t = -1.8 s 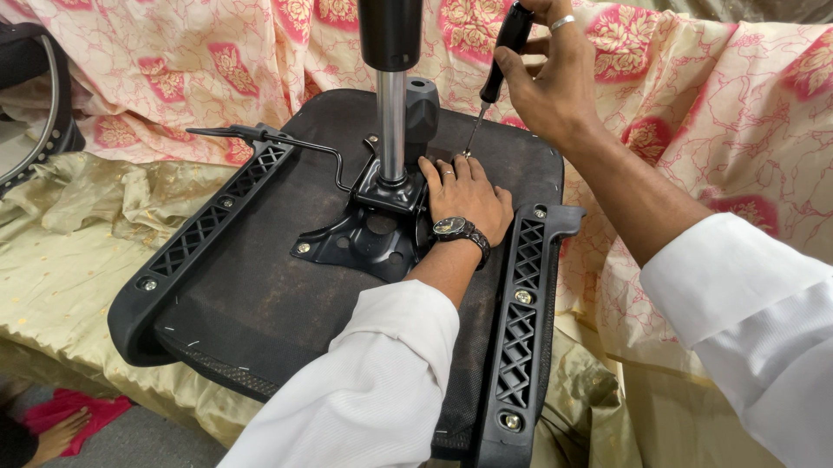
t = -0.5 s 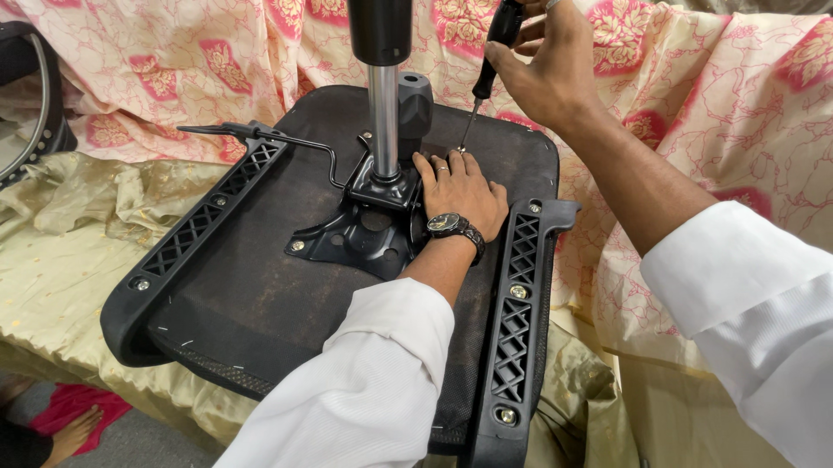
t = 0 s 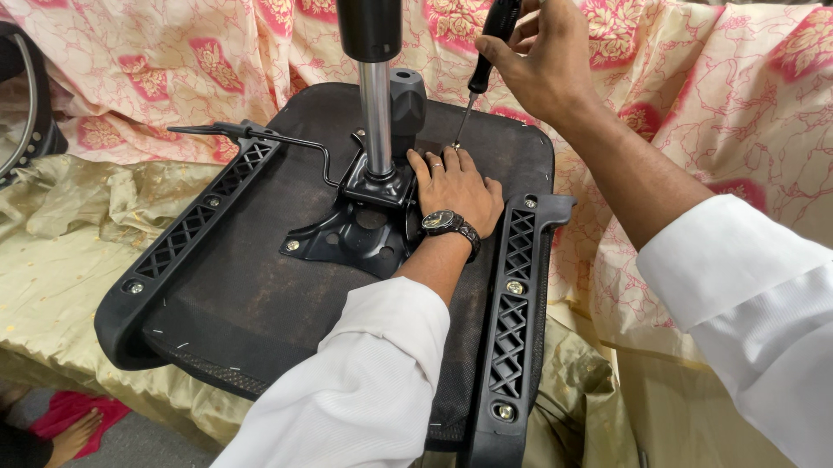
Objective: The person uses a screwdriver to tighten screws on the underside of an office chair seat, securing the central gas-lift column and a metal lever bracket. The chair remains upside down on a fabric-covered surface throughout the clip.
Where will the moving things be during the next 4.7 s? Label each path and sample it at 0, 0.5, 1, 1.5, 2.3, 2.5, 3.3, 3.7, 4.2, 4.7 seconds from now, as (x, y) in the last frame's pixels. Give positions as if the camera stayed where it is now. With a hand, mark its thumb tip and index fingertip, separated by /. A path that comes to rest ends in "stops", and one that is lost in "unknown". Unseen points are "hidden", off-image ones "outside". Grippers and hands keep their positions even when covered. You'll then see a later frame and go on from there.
right hand: (488, 41)/(510, 1) (496, 50)/(518, 8) (489, 52)/(520, 8) (496, 49)/(531, 2) (498, 39)/(524, 2) (495, 35)/(522, 6) (487, 34)/(521, 4) stops

